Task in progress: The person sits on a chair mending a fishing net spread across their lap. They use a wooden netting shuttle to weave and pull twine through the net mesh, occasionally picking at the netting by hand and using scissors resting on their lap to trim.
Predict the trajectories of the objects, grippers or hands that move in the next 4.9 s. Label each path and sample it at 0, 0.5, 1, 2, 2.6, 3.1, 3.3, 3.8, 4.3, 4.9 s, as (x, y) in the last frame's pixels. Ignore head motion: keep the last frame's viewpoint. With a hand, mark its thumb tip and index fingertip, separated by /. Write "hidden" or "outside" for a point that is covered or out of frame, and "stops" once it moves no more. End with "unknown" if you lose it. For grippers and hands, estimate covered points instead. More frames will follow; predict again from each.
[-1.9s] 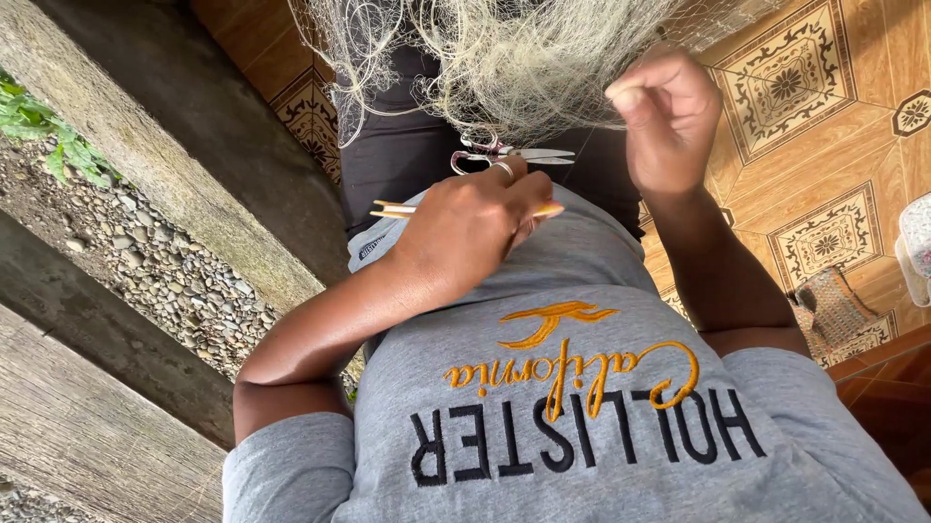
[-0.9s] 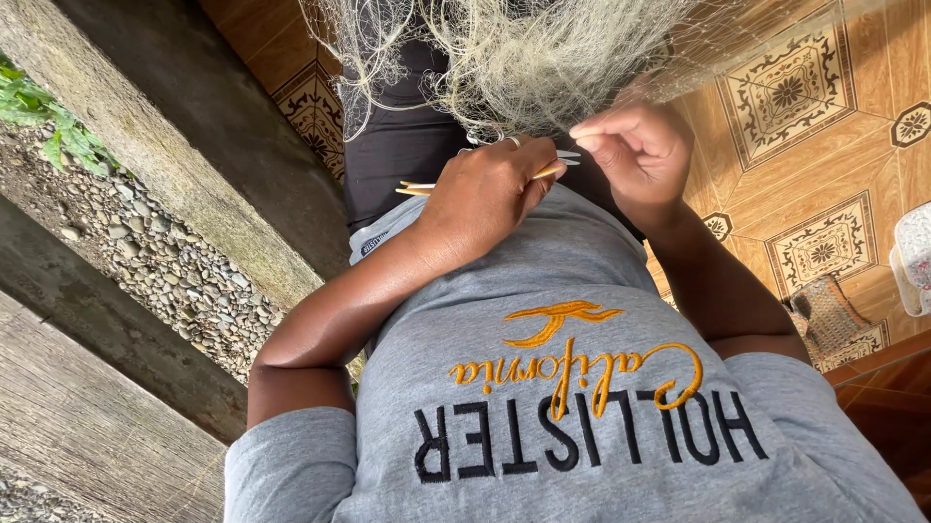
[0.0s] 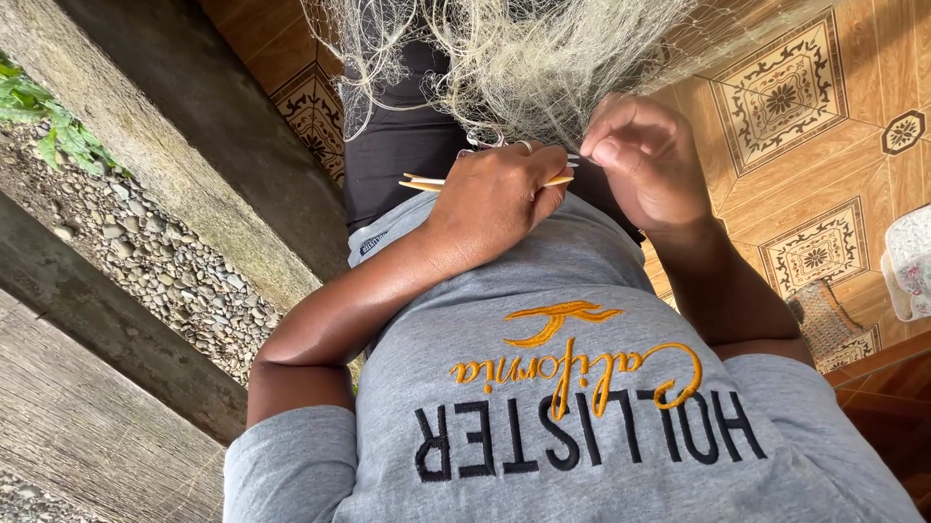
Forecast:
wooden netting shuttle: (486, 182) (491, 186) (487, 184) (472, 154) (472, 153) (486, 181) (489, 178) (484, 175) (482, 175) (501, 194)
left hand: (557, 183)/(552, 178) (566, 199)/(557, 193) (560, 193)/(550, 190) (554, 159)/(546, 150) (548, 153)/(540, 160) (560, 196)/(547, 200) (559, 188)/(548, 195) (559, 189)/(545, 189) (558, 192)/(547, 187) (594, 214)/(562, 214)
right hand: (599, 150)/(596, 148) (622, 130)/(600, 127) (595, 147)/(594, 143) (595, 177)/(597, 168) (600, 156)/(604, 152) (611, 145)/(613, 137) (611, 147)/(615, 139) (610, 153)/(617, 144) (609, 156)/(615, 148) (600, 149)/(596, 142)

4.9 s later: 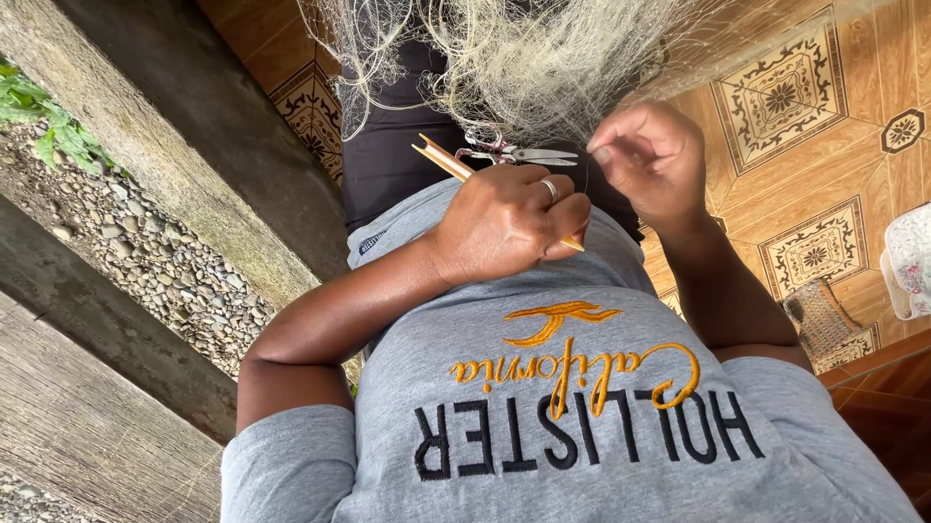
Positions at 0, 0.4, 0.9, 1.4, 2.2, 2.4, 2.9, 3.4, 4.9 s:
wooden netting shuttle: (499, 195) (470, 157) (495, 143) (504, 121) (512, 125) (502, 136) (483, 152) (479, 145) (497, 122)
white fishing net: (518, 58) (517, 53) (510, 48) (502, 45) (498, 51) (503, 48) (523, 47) (521, 46) (530, 38)
left hand: (591, 214)/(560, 215) (550, 147)/(533, 161) (575, 114)/(583, 70) (589, 87)/(566, 97) (589, 95)/(578, 93) (584, 106)/(576, 92) (564, 134)/(565, 97) (584, 139)/(575, 98) (588, 127)/(583, 113)
right hand: (597, 150)/(593, 143) (611, 139)/(606, 131) (625, 158)/(620, 154) (631, 148)/(619, 102) (643, 138)/(637, 113) (650, 135)/(649, 115) (638, 139)/(634, 122) (646, 146)/(645, 135) (639, 149)/(636, 131)

